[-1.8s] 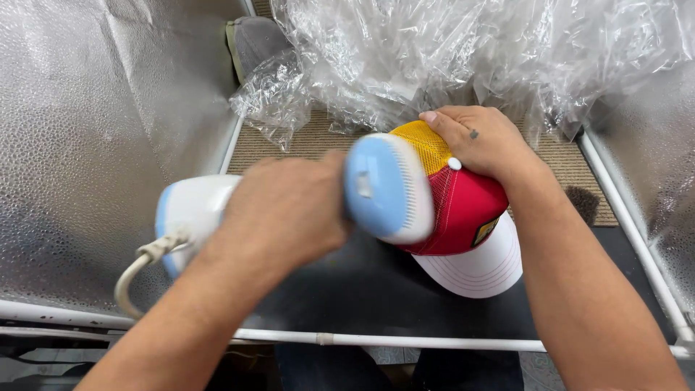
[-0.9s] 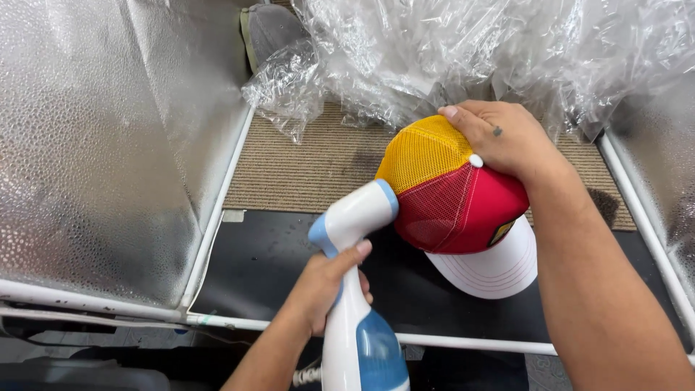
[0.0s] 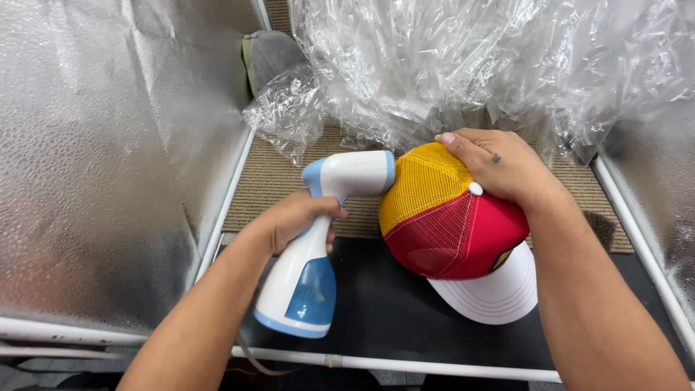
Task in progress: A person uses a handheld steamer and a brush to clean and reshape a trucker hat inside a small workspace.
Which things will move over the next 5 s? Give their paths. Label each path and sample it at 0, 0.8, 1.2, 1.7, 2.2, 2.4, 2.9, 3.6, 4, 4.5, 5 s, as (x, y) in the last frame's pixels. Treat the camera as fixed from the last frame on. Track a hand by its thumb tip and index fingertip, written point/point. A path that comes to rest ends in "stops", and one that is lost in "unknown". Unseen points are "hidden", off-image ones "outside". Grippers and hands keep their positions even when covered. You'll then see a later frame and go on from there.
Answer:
white and blue handheld steamer: (313, 239) (329, 130) (357, 120) (364, 115) (274, 207) (325, 213) (329, 253) (387, 353) (408, 352) (399, 340) (338, 301)
red, yellow and white trucker hat: (458, 228) (466, 224) (467, 234) (466, 232) (471, 235) (469, 238) (471, 245) (456, 240) (457, 240) (457, 238) (464, 240)
left hand: (344, 223)/(339, 226) (384, 138)/(378, 114) (395, 139)/(386, 126) (398, 130)/(393, 131) (331, 208)/(309, 183) (386, 217)/(369, 179) (369, 254)/(367, 225) (418, 331)/(407, 317) (414, 313)/(420, 334) (413, 309)/(418, 328) (361, 251)/(353, 265)
right hand: (446, 130)/(435, 144) (477, 105)/(462, 97) (482, 107)/(462, 95) (488, 100)/(454, 120) (467, 109)/(446, 131) (457, 113)/(440, 142) (453, 118)/(441, 145) (451, 121)/(438, 146) (445, 126)/(440, 143) (443, 127)/(441, 137) (440, 131)/(440, 141)

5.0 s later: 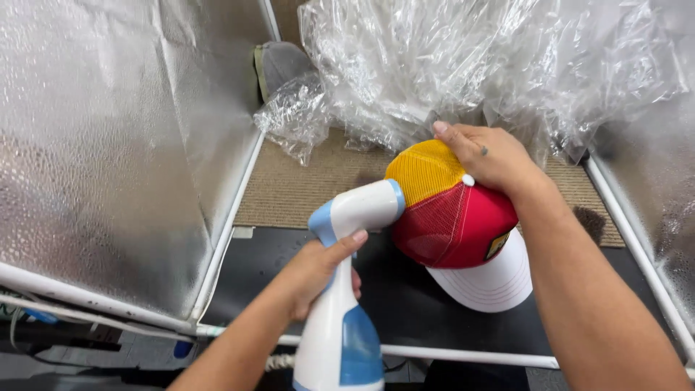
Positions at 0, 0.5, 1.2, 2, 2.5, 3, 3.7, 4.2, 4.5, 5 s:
white and blue handheld steamer: (342, 282) (306, 205) (334, 178) (395, 262) (357, 219) (325, 191) (313, 193) (350, 185) (386, 182) (392, 182)
red, yellow and white trucker hat: (458, 222) (463, 219) (464, 219) (466, 225) (445, 211) (438, 212) (442, 214) (446, 215) stops
left hand: (364, 235)/(357, 251) (351, 214)/(333, 168) (393, 185)/(372, 167) (417, 253)/(414, 243) (379, 198)/(364, 181) (349, 207)/(328, 153) (377, 194)/(378, 184) (418, 218)/(417, 201) (477, 240)/(449, 205) (473, 245)/(456, 197)
right hand: (437, 124)/(438, 137) (444, 115)/(437, 135) (448, 115)/(433, 143) (506, 154)/(483, 172) (521, 188)/(483, 181) (492, 117)/(484, 113) (429, 118)/(429, 143) (431, 119)/(425, 142) (427, 120)/(459, 143) (425, 122)/(422, 148)

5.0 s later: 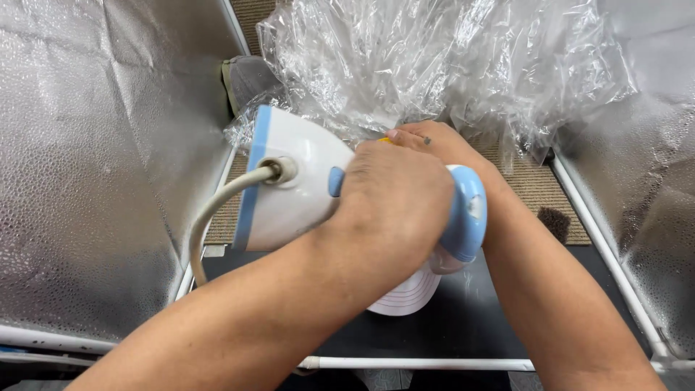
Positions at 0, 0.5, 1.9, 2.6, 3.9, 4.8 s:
white and blue handheld steamer: (353, 195) (299, 203) (344, 280) (287, 238) (368, 213) (345, 312)
red, yellow and white trucker hat: (406, 230) (406, 224) (402, 215) (405, 224) (415, 215) (408, 222)
left hand: (433, 256)/(418, 207) (358, 206)/(364, 189) (360, 268)/(370, 275) (339, 245)/(320, 215) (422, 223)/(433, 210) (353, 264)/(354, 292)
right hand: (387, 132)/(388, 158) (390, 131)/(396, 156) (390, 128)/(394, 135) (394, 131)/(390, 135) (393, 134)/(389, 145) (395, 132)/(395, 139)

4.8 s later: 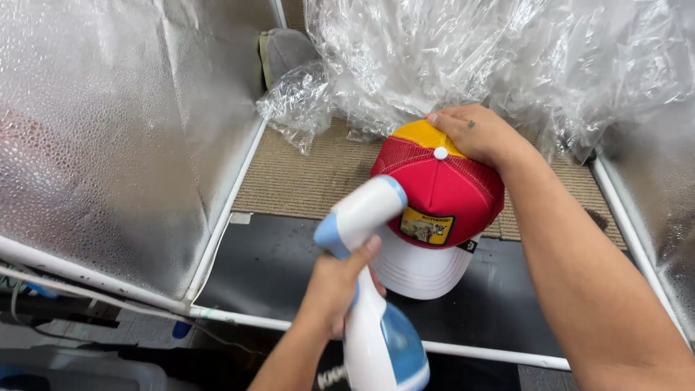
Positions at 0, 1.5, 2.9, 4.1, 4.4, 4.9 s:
white and blue handheld steamer: (364, 288) (332, 227) (310, 298) (467, 316) (503, 332) (356, 283)
left hand: (377, 242)/(374, 269) (357, 250)/(331, 210) (341, 313)/(309, 256) (391, 228)/(379, 219) (389, 250)/(372, 227) (367, 302)/(355, 263)
right hand: (432, 112)/(429, 122) (429, 116)/(423, 124) (505, 100)/(499, 124) (475, 309)/(459, 281) (511, 336)/(499, 293) (488, 302)/(483, 283)

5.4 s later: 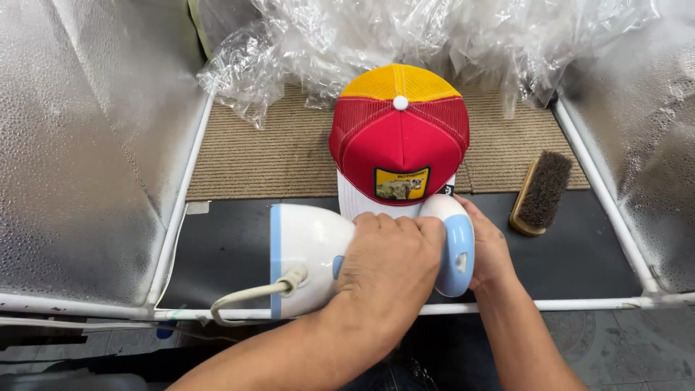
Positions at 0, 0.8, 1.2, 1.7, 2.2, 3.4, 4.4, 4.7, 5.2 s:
white and blue handheld steamer: (369, 258) (296, 252) (234, 232) (291, 187) (268, 166) (295, 217) (192, 105) (190, 108) (183, 102)
red, yellow and white trucker hat: (399, 154) (404, 163) (406, 164) (409, 158) (412, 162) (407, 159) stops
wooden bristle brush: (541, 193) (541, 193) (541, 193) (541, 193) (541, 193) (541, 193) (541, 193) (538, 175) (522, 170)
left hand: (413, 244)/(410, 228) (341, 250)/(344, 242) (279, 241)/(268, 214) (339, 187)/(325, 166) (314, 164)/(313, 139) (321, 197)/(313, 207) (211, 97)/(155, 100) (207, 99)/(167, 100) (244, 161)/(192, 141)
right hand: (457, 207)/(450, 197) (455, 208)/(457, 203) (452, 214)/(446, 204) (443, 86)/(432, 90) (449, 90)/(435, 93) (415, 78)/(412, 68) (529, 133)/(539, 124) (536, 190)/(582, 179) (516, 216)/(538, 181)

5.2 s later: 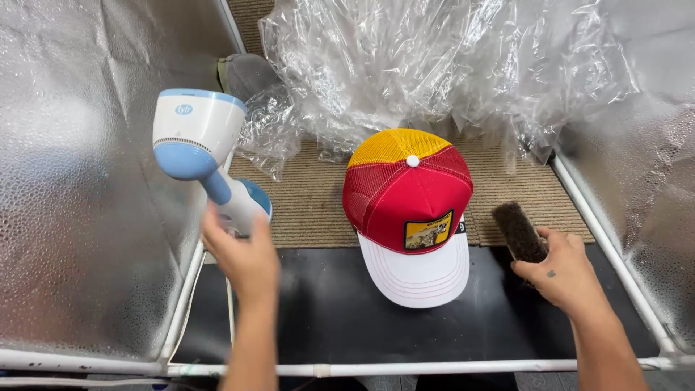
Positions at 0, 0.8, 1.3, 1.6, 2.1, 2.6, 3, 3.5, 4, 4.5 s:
red, yellow and white trucker hat: (409, 215) (400, 224) (400, 221) (398, 224) (400, 221) (403, 222) (398, 223) (405, 225) (400, 218) (399, 224)
wooden bristle brush: (521, 239) (491, 224) (380, 340) (390, 243) (379, 300) (356, 296) (524, 264) (478, 298) (374, 306) (450, 283)
left hand: (257, 218)/(211, 201) (371, 282)/(355, 265) (368, 283)/(354, 268) (369, 281)/(355, 264) (373, 285)/(353, 263) (369, 287)/(365, 270) (351, 282)/(353, 274) (363, 291)/(367, 278) (367, 298)/(364, 286) (369, 292)/(367, 279)
right hand: (518, 267)/(536, 231) (497, 226)/(491, 187) (416, 358)/(382, 334) (419, 263)/(402, 245) (419, 321)/(405, 295) (370, 318)/(360, 295) (524, 281)/(534, 261) (490, 330)/(497, 299) (385, 330)/(382, 305) (465, 299)/(468, 266)

